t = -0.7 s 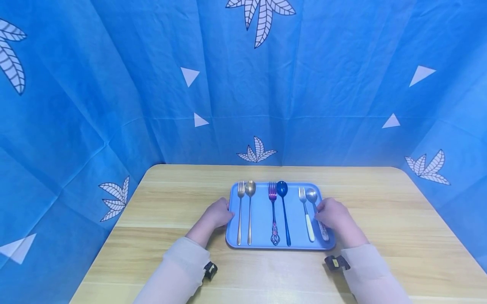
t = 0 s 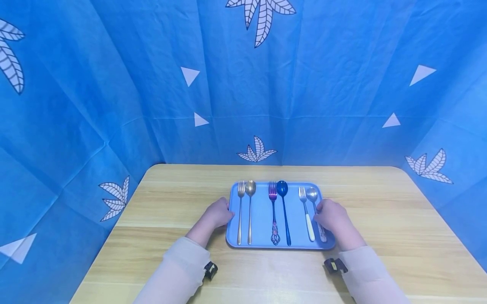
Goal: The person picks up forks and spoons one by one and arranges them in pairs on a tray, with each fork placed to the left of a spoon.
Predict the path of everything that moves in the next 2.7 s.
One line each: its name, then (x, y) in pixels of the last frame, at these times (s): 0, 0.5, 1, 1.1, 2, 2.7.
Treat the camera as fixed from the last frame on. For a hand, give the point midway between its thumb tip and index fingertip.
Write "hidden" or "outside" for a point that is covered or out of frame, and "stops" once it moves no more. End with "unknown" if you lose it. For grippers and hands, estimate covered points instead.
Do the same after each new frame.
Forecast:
right hand: (316, 215) (319, 213) (326, 210) stops

